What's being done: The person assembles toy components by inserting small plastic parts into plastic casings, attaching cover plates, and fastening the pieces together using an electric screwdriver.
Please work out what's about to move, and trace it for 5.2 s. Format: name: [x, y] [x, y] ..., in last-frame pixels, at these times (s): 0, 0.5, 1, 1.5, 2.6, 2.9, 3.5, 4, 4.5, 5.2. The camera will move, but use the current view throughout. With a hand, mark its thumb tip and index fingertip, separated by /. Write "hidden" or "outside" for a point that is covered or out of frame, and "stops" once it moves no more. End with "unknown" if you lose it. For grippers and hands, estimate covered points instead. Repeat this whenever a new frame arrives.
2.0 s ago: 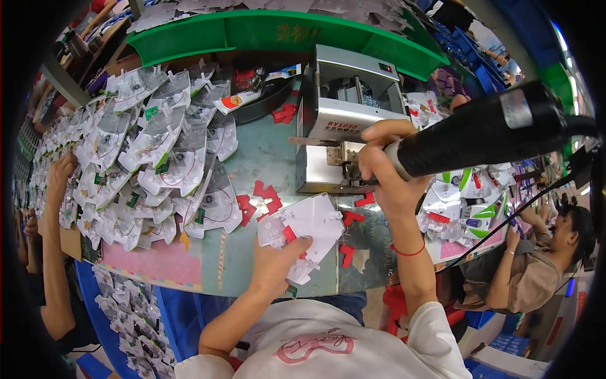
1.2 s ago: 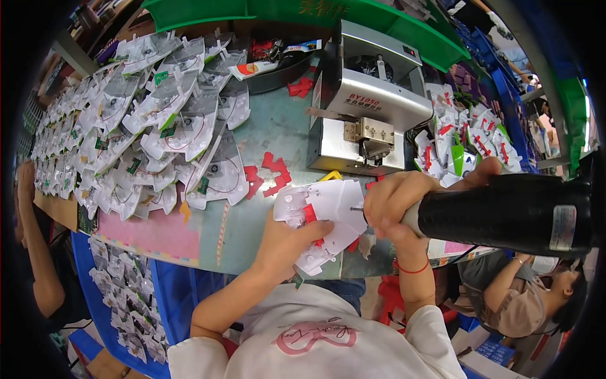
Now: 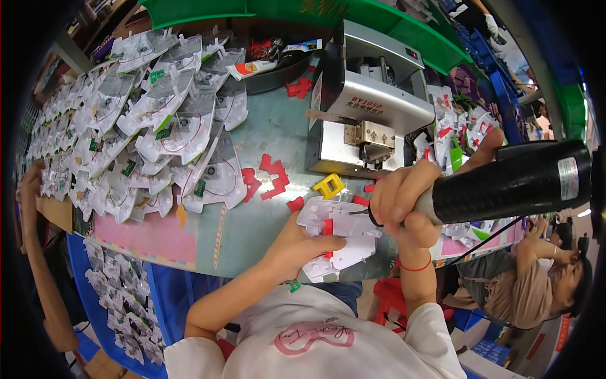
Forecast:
black electric screwdriver: [492, 188] [493, 240] [513, 197] [491, 203] [481, 213] [450, 171] [462, 184] stops
white toy casing with cover and red insert: [337, 237] [341, 242] [328, 224] [321, 221] [321, 223] [337, 236] [372, 273] [520, 238] [523, 175] hidden
left hand: [344, 244]/[343, 216] [352, 251]/[354, 224] [336, 234]/[336, 212] [331, 225]/[326, 200] [331, 237]/[322, 188] [341, 255]/[352, 209] [365, 283]/[398, 254] [372, 293]/[393, 248] [359, 273]/[368, 241] [368, 276]/[380, 248]
right hand: [401, 217]/[403, 205] [385, 269]/[391, 248] [413, 171]/[420, 164] [401, 236]/[402, 219] [442, 218]/[433, 208] [434, 194]/[441, 170] [404, 260]/[401, 253] [515, 255]/[513, 244] [529, 187]/[535, 181] [518, 228]/[521, 217]

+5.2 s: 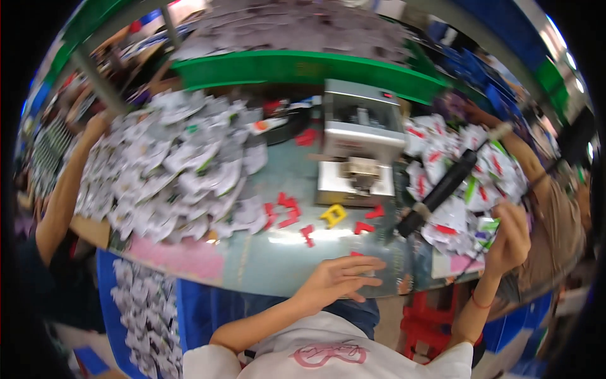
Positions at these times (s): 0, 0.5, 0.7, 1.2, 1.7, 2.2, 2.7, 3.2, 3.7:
white and clear toy casing with orange circuit board: [194, 150] [194, 150] [194, 150] [210, 156] [307, 225] [309, 231] [309, 233] [311, 237] [316, 241]
left hand: [364, 284]/[376, 262] [304, 255]/[317, 242] [297, 252]/[311, 240] [270, 243]/[275, 216] [321, 260]/[316, 233] [328, 267]/[322, 250] [326, 269]/[311, 248] [320, 271]/[320, 254] [329, 271]/[325, 260]
right hand: [502, 217]/[500, 205] [278, 180]/[252, 174] [233, 166]/[218, 161] [242, 173]/[226, 164] [355, 264]/[345, 254] [339, 276]/[329, 259] [324, 276]/[312, 255] [323, 307]/[326, 302] [329, 301]/[327, 299]

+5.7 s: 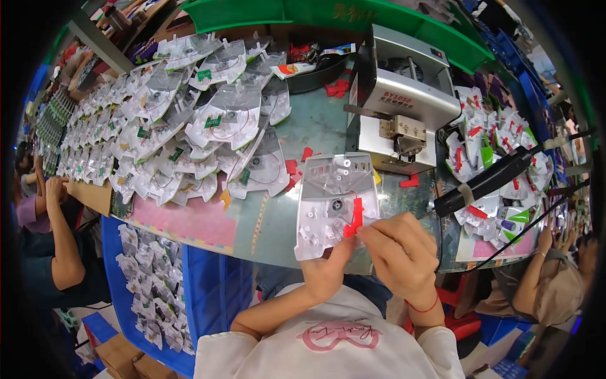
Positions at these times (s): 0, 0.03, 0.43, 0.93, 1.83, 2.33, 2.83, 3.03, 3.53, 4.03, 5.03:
white and clear toy casing with orange circuit board: [336, 206] [336, 206] [341, 205] [341, 210] [317, 240] [331, 276] [338, 269] [349, 266] [364, 277] [366, 269] [363, 236]
small red plastic insert: [355, 219] [357, 219] [360, 224] [357, 218] [322, 254] [324, 286] [330, 281] [340, 279] [357, 289] [358, 281] [356, 246]
small red plastic insert: hidden hidden hidden hidden [334, 194] [345, 202] [357, 211] [372, 239] [366, 270] [368, 259] [357, 222]
left hand: [347, 238]/[341, 224] [347, 237]/[341, 225] [348, 240]/[344, 227] [349, 241]/[345, 227] [310, 255]/[302, 219] [313, 282]/[322, 264] [322, 275]/[335, 255] [334, 273]/[353, 250] [352, 285]/[370, 258] [354, 266]/[367, 248] [344, 239]/[355, 217]
right hand: [373, 239]/[367, 233] [372, 239]/[367, 233] [377, 244]/[371, 236] [372, 252]/[370, 230] [369, 258]/[356, 245] [329, 206]/[334, 197] [369, 210]/[363, 201] [379, 228]/[374, 223] [370, 265]/[365, 260] [369, 257]/[364, 247] outside

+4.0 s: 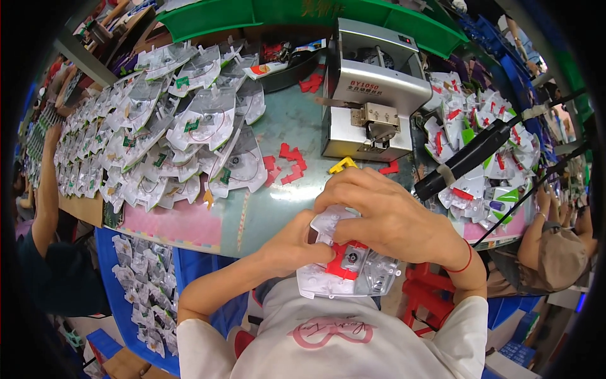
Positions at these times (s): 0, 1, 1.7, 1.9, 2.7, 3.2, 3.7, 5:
white and clear toy casing with orange circuit board: [347, 258] [345, 226] [343, 222] [333, 203] [336, 205] [360, 211] [371, 214] [365, 218]
small red plastic insert: [340, 270] [339, 237] [337, 233] [329, 216] [346, 213] [362, 225] [372, 230] [360, 229]
small red plastic insert: [347, 247] [338, 213] [335, 210] [324, 191] [335, 191] [355, 200] [367, 199] [358, 208]
white plastic cover plate: hidden hidden outside [385, 50] [373, 188] [390, 204] [406, 208] [383, 212]
left hand: [335, 255]/[347, 237] [325, 230]/[336, 208] [323, 226]/[334, 203] [314, 210]/[321, 182] [335, 205]/[339, 182] [351, 213]/[360, 190] [363, 219]/[372, 198] [356, 227]/[358, 191]
right hand: [347, 245]/[341, 235] outside outside [425, 70]/[416, 41] [400, 206]/[399, 164] [414, 203]/[407, 187] [428, 213]/[424, 199] [378, 250]/[383, 181]

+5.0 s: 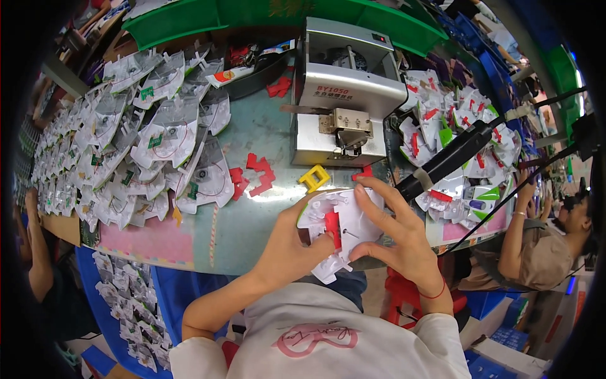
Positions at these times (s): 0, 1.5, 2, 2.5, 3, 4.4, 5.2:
black electric screwdriver: [448, 158] [493, 118] [466, 102] [469, 180] [477, 201] [472, 201] [467, 167]
white and clear toy casing with orange circuit board: [339, 230] [299, 213] [297, 206] [305, 215] [308, 217] [330, 226] [312, 212]
small red plastic insert: [334, 241] [289, 216] [289, 210] [302, 228] [304, 232] [325, 240] [309, 225]
small red plastic insert: [331, 220] [284, 207] [284, 201] [294, 206] [298, 207] [324, 214] [301, 203]
white plastic cover plate: [358, 223] [313, 203] [310, 195] [321, 202] [326, 205] [343, 221] [328, 203]
left hand: [330, 239]/[331, 201] [307, 220]/[297, 195] [307, 211]/[299, 189] [316, 218]/[311, 193] [319, 222]/[318, 194] [337, 229]/[337, 209] [321, 214]/[318, 193]
right hand: [354, 261]/[356, 192] [400, 126]/[441, 73] [361, 137]/[369, 126] [361, 213]/[376, 152] [375, 206]/[385, 186] [364, 236]/[371, 217] [380, 217]/[379, 196]

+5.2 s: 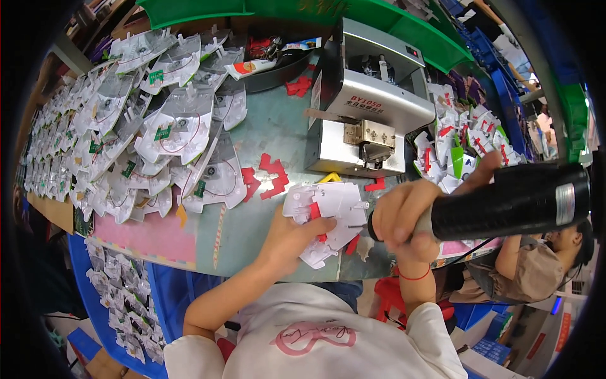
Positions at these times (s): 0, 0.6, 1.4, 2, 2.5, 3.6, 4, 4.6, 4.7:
black electric screwdriver: [492, 206] [482, 260] [452, 170] [465, 173] stops
white and clear toy casing with orange circuit board: [324, 221] [330, 222] [343, 238] [387, 278] [532, 209] hidden hidden hidden hidden
white and clear toy casing with green circuit board: [176, 128] [176, 128] [176, 128] [176, 128] [176, 128] [176, 128] [176, 128] [286, 185] [300, 189]
white plastic cover plate: [341, 212] [348, 213] [356, 235] [399, 277] [529, 211] hidden hidden hidden hidden
left hand: [334, 223]/[331, 201] [339, 226]/[336, 202] [345, 256]/[359, 214] [377, 288]/[408, 263] [371, 265]/[379, 229] [318, 251]/[333, 234] [264, 229]/[282, 213] [313, 239]/[307, 198] [327, 242]/[320, 205]
right hand: [405, 240]/[404, 219] [386, 292]/[389, 274] [440, 187]/[445, 165] [416, 273]/[416, 262] [528, 224]/[526, 219] [335, 203]/[298, 191] [227, 157]/[209, 145] [355, 240]/[344, 232] [359, 244]/[355, 236]

